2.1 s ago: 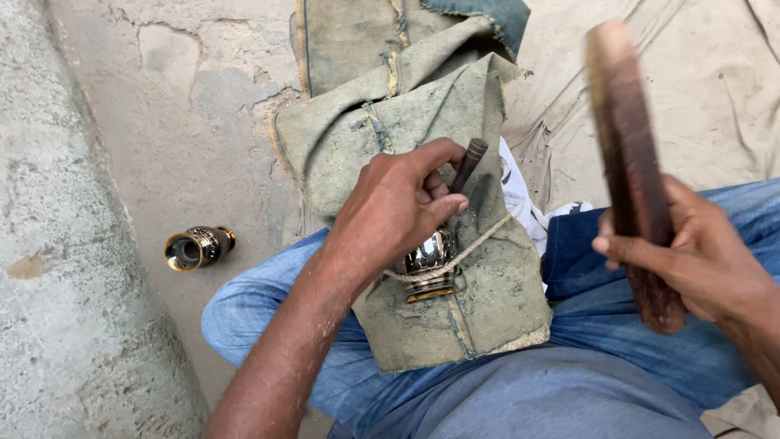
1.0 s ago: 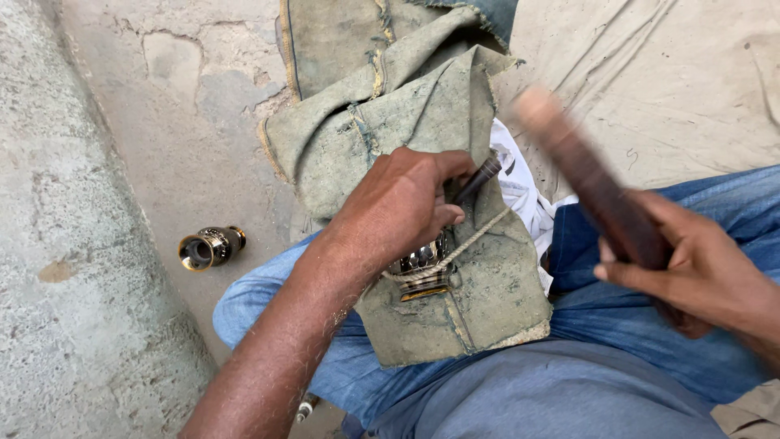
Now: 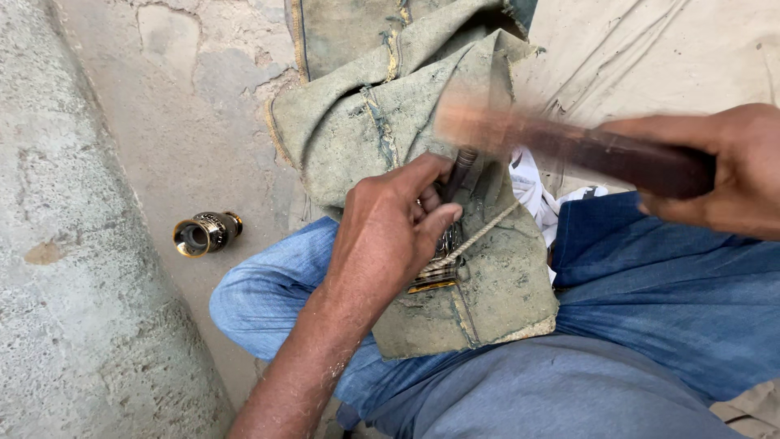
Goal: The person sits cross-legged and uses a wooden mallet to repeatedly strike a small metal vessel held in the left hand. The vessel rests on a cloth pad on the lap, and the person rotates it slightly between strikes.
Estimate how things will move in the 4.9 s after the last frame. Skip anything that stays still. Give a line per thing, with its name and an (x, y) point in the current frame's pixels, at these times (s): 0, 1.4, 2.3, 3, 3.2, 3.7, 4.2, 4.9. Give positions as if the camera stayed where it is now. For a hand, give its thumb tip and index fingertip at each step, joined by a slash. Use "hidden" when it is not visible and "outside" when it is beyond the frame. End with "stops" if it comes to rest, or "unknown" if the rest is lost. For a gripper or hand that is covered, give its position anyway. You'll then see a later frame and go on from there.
dark wooden mallet stick: (575, 146) (558, 82) (500, 195) (568, 178) (613, 174) (728, 192) (664, 255) (671, 155)
small dark metal chisel: (457, 178) (370, 256) (428, 278) (389, 233) (387, 194) (504, 213) (510, 234) (456, 196)
shiny black and brass vase: (434, 248) (434, 248) (424, 239) (415, 249) stops
left hand: (459, 216)/(451, 172) (399, 259)/(361, 225) (428, 293)/(423, 265) (403, 264)/(384, 227) (412, 222)/(394, 184) (484, 246)/(509, 196) (488, 252)/(524, 216) (460, 232)/(448, 180)
right hand: (642, 208)/(593, 142) (576, 183)/(576, 132) (512, 272)/(491, 194) (553, 259)/(549, 195) (600, 246)/(606, 180) (645, 292)/(652, 247) (650, 312)/(670, 284) (696, 239)/(730, 217)

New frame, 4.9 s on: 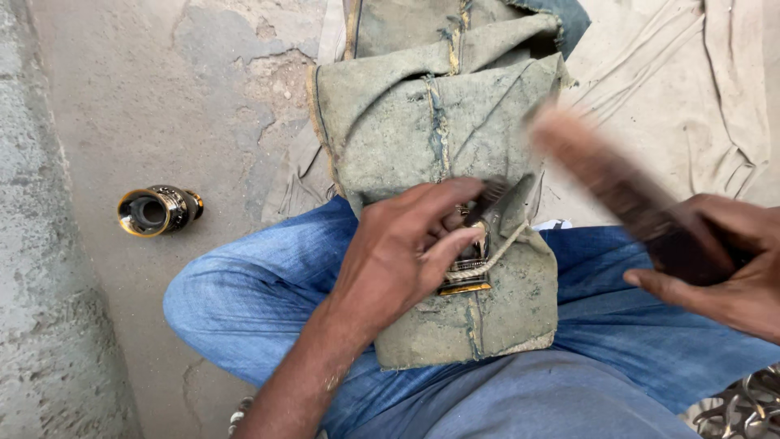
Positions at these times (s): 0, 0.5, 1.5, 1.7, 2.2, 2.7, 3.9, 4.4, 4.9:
dark wooden mallet stick: (634, 201) (538, 112) (612, 195) (617, 239) (652, 196) (606, 211) (418, 39) (550, 106) (603, 191)
small dark metal chisel: (483, 204) (411, 214) (510, 217) (522, 243) (515, 197) (512, 216) (415, 203) (464, 180) (508, 207)
left hand: (481, 240)/(477, 187) (445, 228)/(413, 218) (497, 253)/(507, 202) (503, 266)/(529, 223) (495, 236)/(524, 183) (498, 246)/(528, 201) (449, 216)/(418, 208) (475, 219)/(458, 174) (496, 237)/(512, 190)
right hand: (649, 275)/(676, 258) (644, 131)/(617, 75) (650, 234)/(655, 207) (635, 249)/(644, 230) (623, 246)/(638, 224) (628, 243)/(634, 215) (587, 86)/(536, 19) (633, 152)/(616, 120) (648, 229)/(646, 200)

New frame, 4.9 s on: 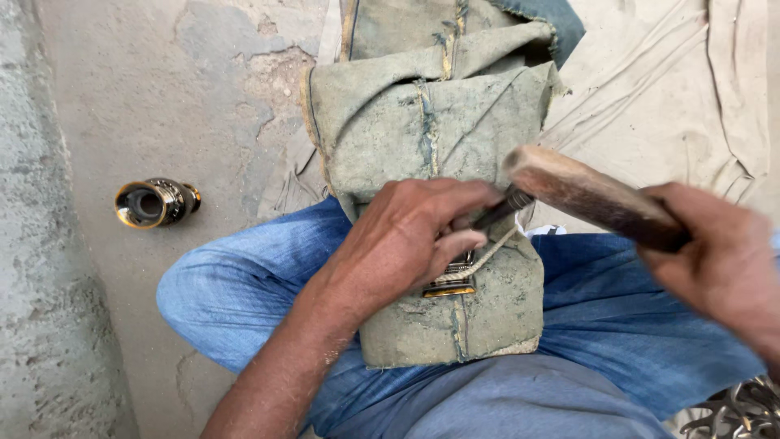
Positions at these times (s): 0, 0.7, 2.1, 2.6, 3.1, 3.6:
dark wooden mallet stick: (597, 199) (734, 115) (476, 117) (579, 91) (729, 149) (716, 194)
small dark metal chisel: (497, 212) (484, 194) (413, 191) (461, 177) (501, 204) (502, 197)
left hand: (485, 241)/(501, 195) (471, 235)/(493, 171) (444, 208)/(417, 191) (467, 215)/(457, 174) (485, 239)/(501, 189) (475, 235)/(505, 182)
right hand: (641, 238)/(639, 209) (646, 206)/(661, 182) (606, 93)/(529, 69) (627, 157)/(617, 113) (647, 228)/(656, 214) (632, 283)/(651, 255)

